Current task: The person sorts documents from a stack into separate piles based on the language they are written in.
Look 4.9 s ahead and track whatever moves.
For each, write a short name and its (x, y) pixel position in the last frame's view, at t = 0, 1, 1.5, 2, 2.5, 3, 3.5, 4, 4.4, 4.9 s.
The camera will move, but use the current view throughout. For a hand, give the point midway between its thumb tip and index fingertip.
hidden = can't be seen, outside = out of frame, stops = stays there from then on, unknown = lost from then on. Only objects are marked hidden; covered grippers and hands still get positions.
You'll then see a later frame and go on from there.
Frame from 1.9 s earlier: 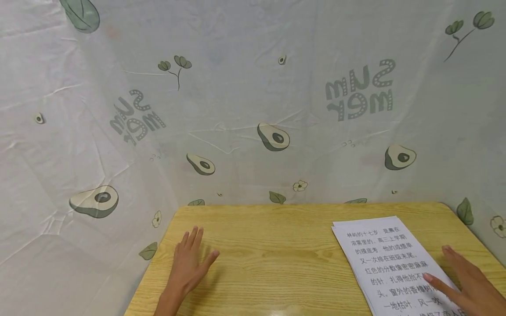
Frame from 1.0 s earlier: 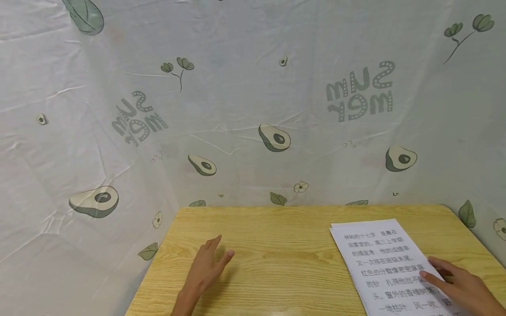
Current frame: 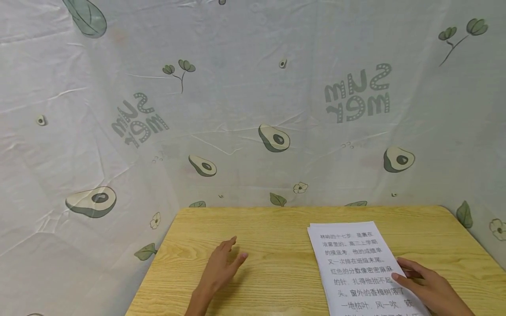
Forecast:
stack of printed papers: (357, 271) (322, 278) (304, 280) (299, 282) (297, 273) (300, 266) (302, 263) (312, 266) stops
sheet with Chinese text: (357, 269) (322, 268) (307, 267) (303, 265) (301, 262) (301, 258) stops
left hand: (245, 244) (263, 248) (271, 249) (276, 251) (277, 246) (277, 242) (274, 242) (276, 249) stops
right hand: (398, 266) (356, 264) (341, 263) (336, 261) (334, 256) stops

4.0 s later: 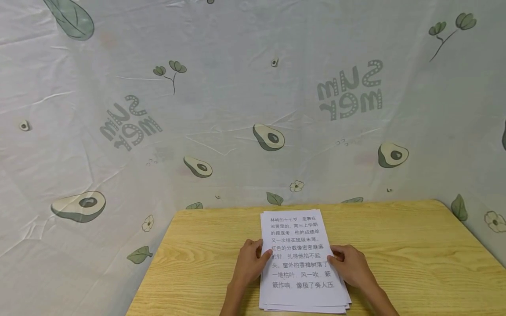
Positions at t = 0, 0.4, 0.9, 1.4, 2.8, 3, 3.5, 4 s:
sheet with Chinese text: (300, 255) (299, 254) (299, 253) (299, 253) (281, 251) (273, 252) (254, 256) (239, 257)
left hand: (273, 247) (272, 246) (274, 246) (272, 245) (252, 245) (245, 246) (228, 248) (213, 250)
right hand: (334, 251) (333, 250) (332, 250) (333, 249) (319, 248) (310, 249) (291, 251) (275, 252)

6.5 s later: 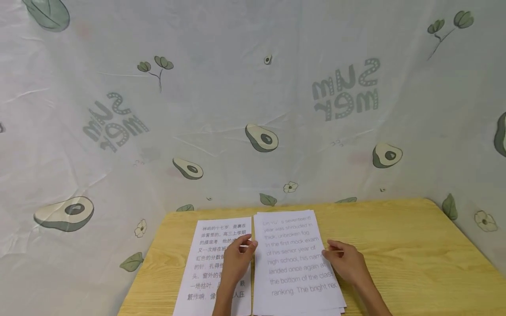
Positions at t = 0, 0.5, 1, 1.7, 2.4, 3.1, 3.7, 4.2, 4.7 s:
sheet with English text: (293, 259) (293, 259) (299, 255) (298, 257) (295, 256) (313, 256) (340, 254) (359, 256) (371, 257)
left hand: (259, 239) (262, 247) (263, 246) (264, 247) (262, 244) (278, 242) (304, 239) (321, 241) (334, 242)
right hand: (330, 244) (329, 253) (327, 252) (327, 252) (329, 250) (349, 248) (373, 248) (391, 250) (405, 253)

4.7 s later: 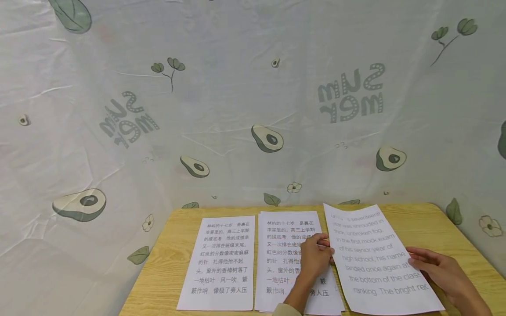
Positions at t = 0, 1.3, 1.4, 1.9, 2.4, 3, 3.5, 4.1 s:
left hand: (336, 243) (311, 237) (305, 238) (276, 240) (264, 243) (266, 247) (267, 245) (271, 245)
right hand: (408, 256) (397, 252) (385, 251) (344, 246) (335, 249) (330, 252) stops

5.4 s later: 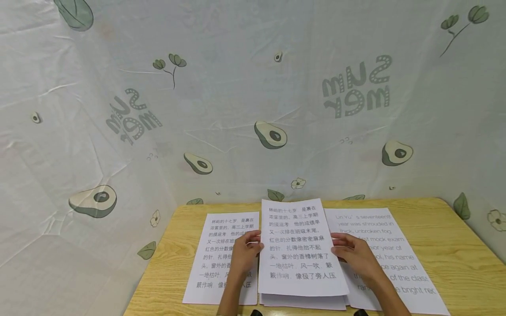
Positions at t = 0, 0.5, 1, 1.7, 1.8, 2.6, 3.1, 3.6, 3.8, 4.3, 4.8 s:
sheet with Chinese text: (297, 246) (285, 246) (269, 249) (247, 251) (245, 252) (228, 252) (225, 253) stops
left hand: (267, 238) (256, 238) (240, 240) (221, 242) (218, 242) (202, 244) (199, 246) (199, 244) (199, 241) (233, 237) (263, 239)
right hand: (336, 241) (324, 241) (306, 244) (284, 245) (281, 245) (262, 246) (260, 248) (261, 249) (266, 249) (294, 248) (327, 244)

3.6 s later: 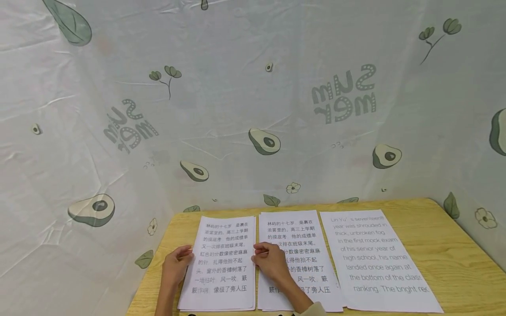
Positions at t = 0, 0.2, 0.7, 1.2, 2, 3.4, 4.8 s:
left hand: (196, 250) (196, 247) (230, 242) (260, 243) (265, 245) (269, 247) (265, 243)
right hand: (258, 253) (263, 253) (290, 251) (323, 246) (333, 249) (329, 250) (333, 243)

